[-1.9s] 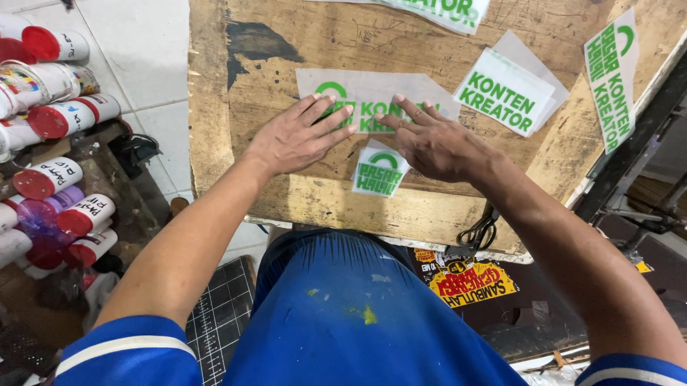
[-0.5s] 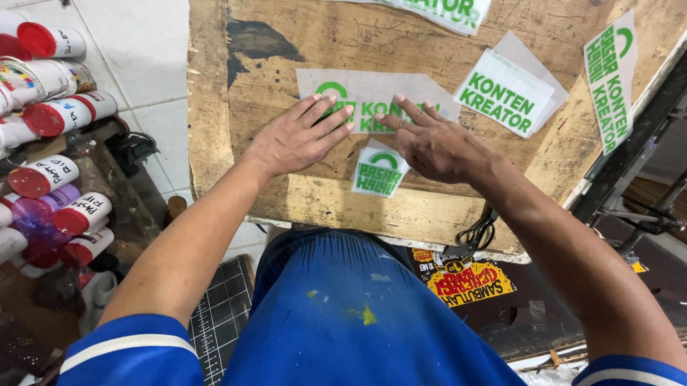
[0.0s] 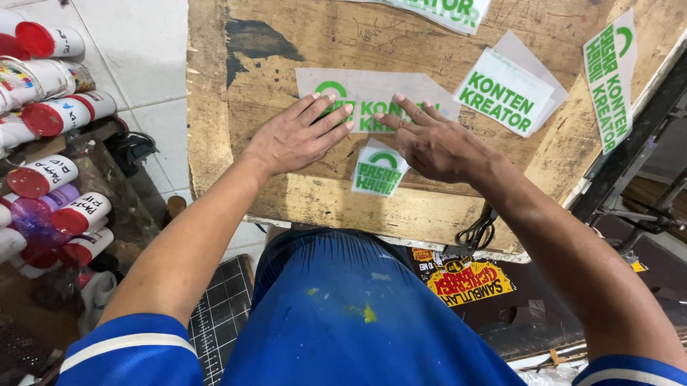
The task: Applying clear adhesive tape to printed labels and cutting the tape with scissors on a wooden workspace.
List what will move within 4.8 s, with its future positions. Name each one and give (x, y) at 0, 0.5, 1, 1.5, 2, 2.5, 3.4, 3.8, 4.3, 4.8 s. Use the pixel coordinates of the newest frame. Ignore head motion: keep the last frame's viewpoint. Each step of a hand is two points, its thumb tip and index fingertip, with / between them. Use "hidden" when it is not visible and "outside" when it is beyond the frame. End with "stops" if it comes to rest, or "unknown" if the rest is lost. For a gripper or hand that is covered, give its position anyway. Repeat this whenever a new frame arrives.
small strip of tape: hidden hidden hidden hidden hidden hidden hidden (397, 128) (365, 102) (357, 108)
right hand: (401, 150)/(406, 144) (402, 151)/(406, 144) (402, 152)/(406, 144) (402, 151)/(404, 146) (400, 151)/(404, 144) (401, 150)/(404, 144) (400, 148)/(405, 142) (398, 121)/(404, 121) (373, 90)/(377, 97) (360, 92)/(370, 103)

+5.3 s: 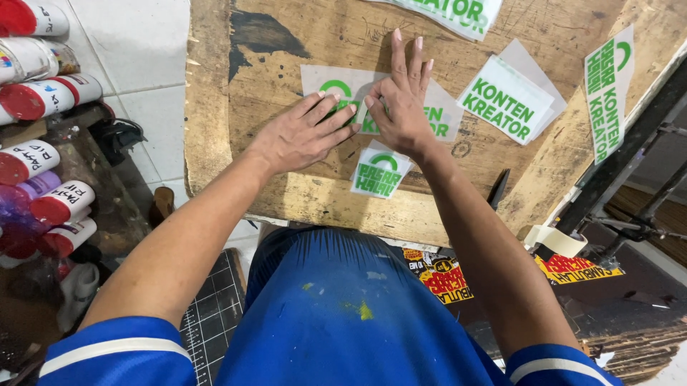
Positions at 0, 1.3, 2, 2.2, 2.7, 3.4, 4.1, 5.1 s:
long Pasar Halal Konten Kreator label: (376, 103) (377, 103) (379, 104) (379, 104) (379, 104) (379, 104) (379, 104) (389, 65)
small strip of tape: (362, 112) (361, 110) (361, 112) (362, 112) (362, 108) (362, 108) (362, 108) (377, 25)
left hand: (322, 140)/(356, 127) (319, 140)/(354, 130) (320, 141)/(355, 128) (322, 141)/(356, 129) (320, 141)/(358, 126) (336, 139)/(347, 122) (335, 138)/(349, 119) (282, 107)/(256, 63)
right hand: (368, 95)/(373, 105) (361, 104)/(370, 100) (360, 93)/(379, 83) (359, 90)/(380, 80) (352, 113)/(374, 73) (363, 87)/(379, 61) (358, 116)/(375, 56) (407, 91)/(428, 38)

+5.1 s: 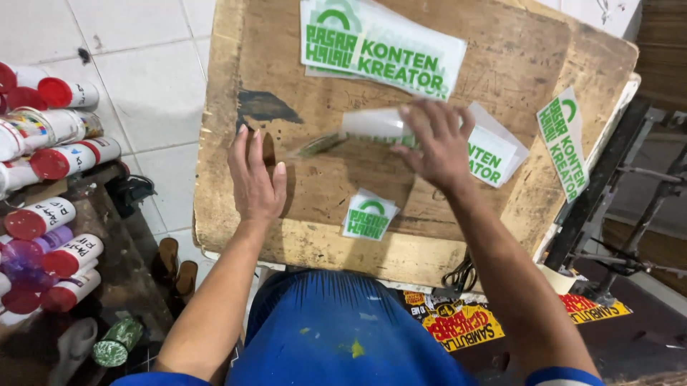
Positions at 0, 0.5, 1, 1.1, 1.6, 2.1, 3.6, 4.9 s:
long Pasar Halal Konten Kreator label: (370, 127) (376, 56) (385, 62) stops
Konten Kreator text label: (488, 155) (488, 155) (488, 155) (488, 155) (488, 155) (482, 152) (452, 200) (452, 192)
small strip of tape: (357, 97) (361, 60) (368, 62) (368, 62) hidden hidden hidden hidden
left hand: (280, 164)/(259, 130) (287, 160)/(265, 133) (297, 170)/(280, 141) (296, 174)/(285, 148) (391, 206)/(387, 192) (446, 146)/(451, 130) (348, 225)/(343, 202) (373, 222)/(376, 215)
right hand: (386, 147)/(400, 105) (406, 82)/(429, 33) (439, 199)/(452, 181) (479, 215)/(487, 205) (504, 178)/(521, 161) (498, 171)/(507, 160) (468, 225)/(474, 211) (469, 216)/(475, 202)

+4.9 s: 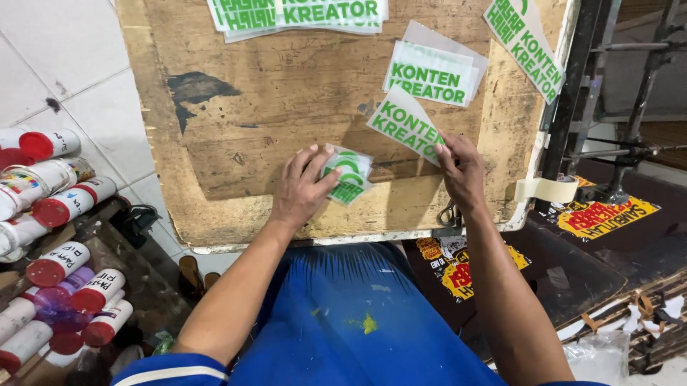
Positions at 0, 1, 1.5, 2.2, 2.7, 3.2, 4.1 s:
Konten Kreator text label: (410, 127) (342, 114) stops
small Pasar Halal logo label: (346, 180) (269, 115) stops
left hand: (338, 179)/(338, 170) (290, 163)/(283, 128) (292, 164)/(285, 130) stops
right hand: (435, 147)/(438, 130) (354, 162)/(341, 132) (350, 158)/(336, 128) stops

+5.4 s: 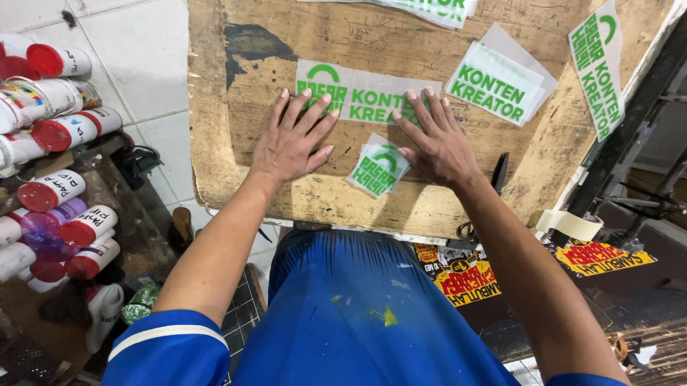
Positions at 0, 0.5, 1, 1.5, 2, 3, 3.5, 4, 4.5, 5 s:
black scissors: (497, 183) (497, 183) (497, 183) (483, 200) (470, 200) (516, 264) (517, 250) (514, 247) (502, 243) (509, 212)
small strip of tape: hidden hidden hidden hidden hidden (544, 223) (544, 224) (545, 224) (538, 230) (437, 226)
left hand: (333, 144)/(339, 110) (336, 144)/(339, 111) (339, 155)/(335, 127) (479, 230)/(486, 218) (552, 231)/(546, 229) (544, 229)/(536, 222) (545, 228)/(539, 223) (547, 229)/(542, 226) (541, 236)/(534, 229) (423, 227)/(435, 224)
right hand: (396, 148)/(394, 114) (395, 144)/(396, 114) (513, 191)/(516, 187) (473, 234)/(493, 231) (485, 254)/(488, 243) (543, 294)/(523, 292) (550, 277)/(531, 278) (544, 274)/(535, 282) (518, 270)/(523, 275) (495, 235)/(501, 226)

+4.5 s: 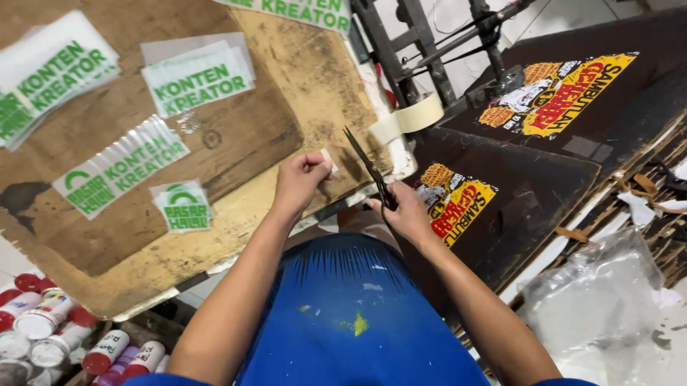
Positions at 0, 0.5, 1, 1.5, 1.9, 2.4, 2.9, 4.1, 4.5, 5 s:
black scissors: (378, 179) (328, 157) (327, 138) stops
small strip of tape: (328, 161) (189, 235) (104, 240) (61, 183) (64, 185) (70, 186) (78, 185) (79, 183) (68, 187) (61, 190)
left hand: (332, 165)/(330, 161) (183, 242)/(194, 232) (91, 256)/(105, 241) (94, 222)/(63, 211) (99, 217)/(76, 201) (97, 215)/(75, 200) (109, 218)/(79, 198) (114, 217)/(83, 191) (112, 216)/(82, 191) (63, 215)/(41, 205)
right hand: (371, 202)/(387, 202) (282, 197)/(287, 184) (134, 228)/(127, 225) (69, 172)/(79, 175) (71, 172)/(79, 174) (76, 172)/(83, 175) (85, 170)/(90, 173) (89, 182)/(86, 173) (65, 175)/(71, 154) (113, 182)/(76, 139)

